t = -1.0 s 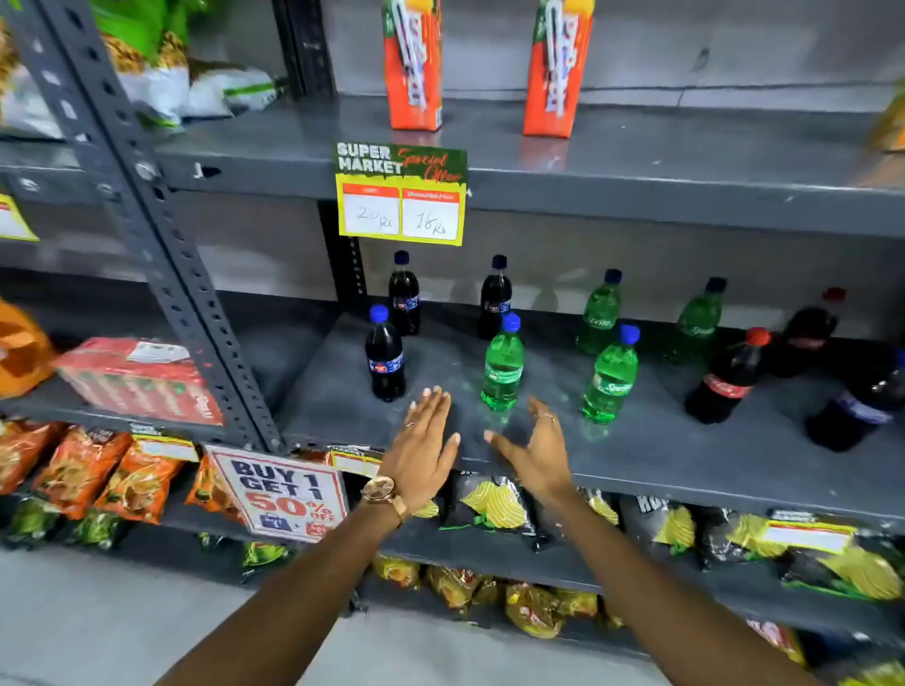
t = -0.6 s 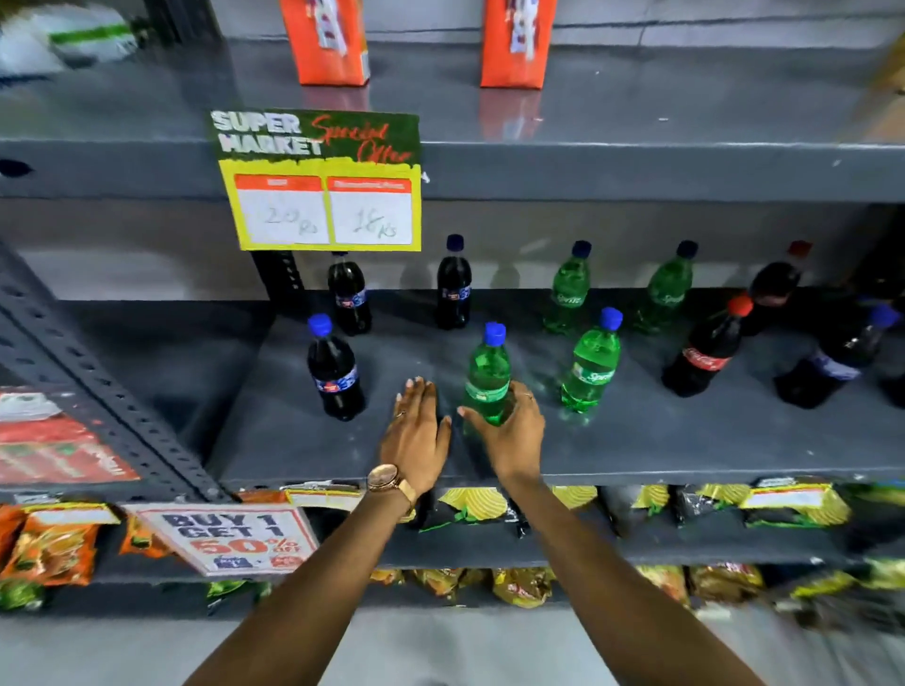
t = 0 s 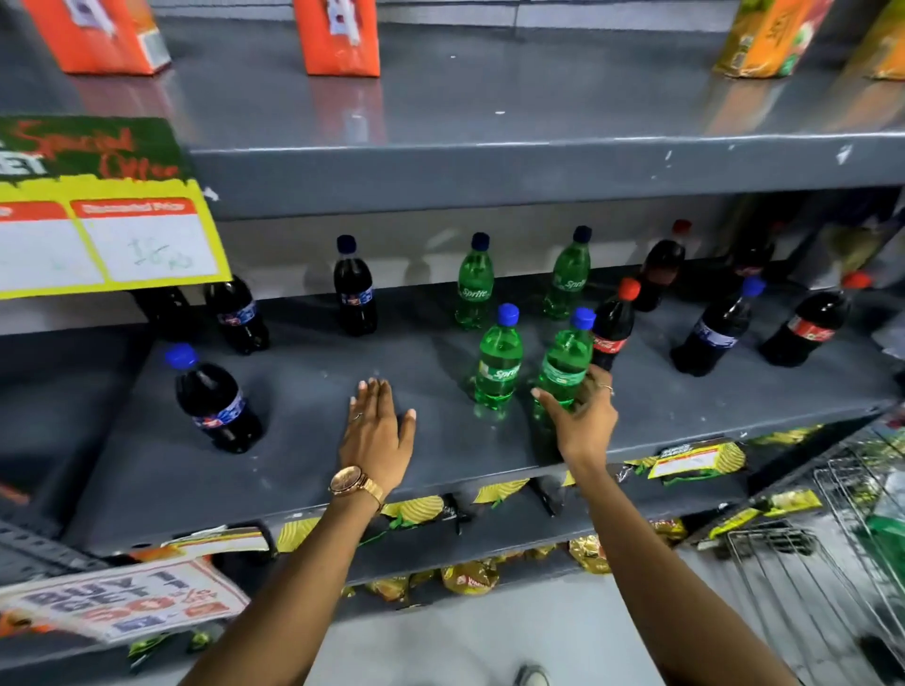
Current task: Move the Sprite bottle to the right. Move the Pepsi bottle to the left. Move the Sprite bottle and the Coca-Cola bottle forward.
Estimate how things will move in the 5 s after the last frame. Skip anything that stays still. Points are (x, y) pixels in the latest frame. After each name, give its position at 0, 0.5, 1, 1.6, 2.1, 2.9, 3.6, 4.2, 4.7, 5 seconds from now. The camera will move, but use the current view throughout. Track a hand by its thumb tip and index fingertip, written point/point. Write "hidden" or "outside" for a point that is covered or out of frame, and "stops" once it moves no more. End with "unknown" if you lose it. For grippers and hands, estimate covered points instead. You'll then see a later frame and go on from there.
green Sprite bottle: (566, 362) (552, 347) (552, 347) (552, 347) (552, 347) (552, 347) (586, 351) (608, 338) stops
Pepsi bottle with blue cap: (717, 330) (717, 330) (700, 352) (399, 390) (375, 374) (366, 383) stops
Coca-Cola bottle with red cap: (611, 330) (611, 330) (611, 330) (611, 330) (611, 330) (611, 330) (688, 339) (717, 331) stops
left hand: (408, 410)/(380, 379) (413, 408)/(380, 381) (413, 409)/(380, 380) (344, 420)/(337, 394) (388, 413)/(369, 382) (556, 479)/(532, 418) (612, 374)/(566, 375) (647, 357)/(588, 364) (628, 375)/(591, 379) (635, 367)/(584, 367)
right hand: (535, 393)/(575, 370) (667, 368)/(688, 374) (660, 368)/(691, 366) (373, 432)/(402, 393) (395, 420)/(399, 389) (602, 382)/(612, 384) (661, 376)/(677, 341) (688, 361)/(706, 344) (693, 360)/(712, 341) (694, 361)/(713, 341)

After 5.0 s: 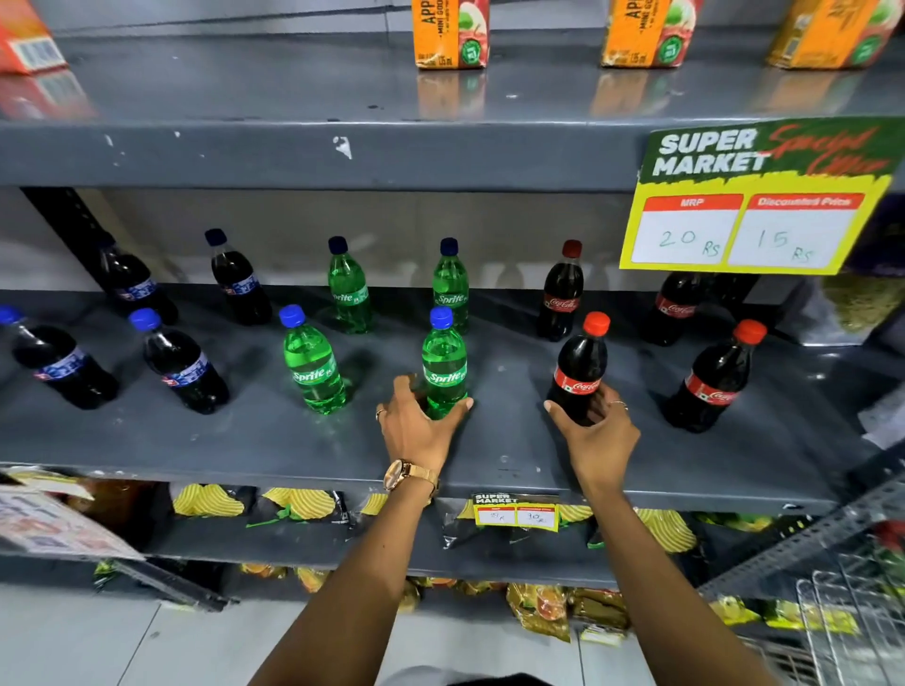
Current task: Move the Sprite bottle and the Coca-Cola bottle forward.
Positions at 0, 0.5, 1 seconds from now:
left hand: (471, 396)/(422, 387) (469, 395)/(432, 396) (471, 405)/(438, 398)

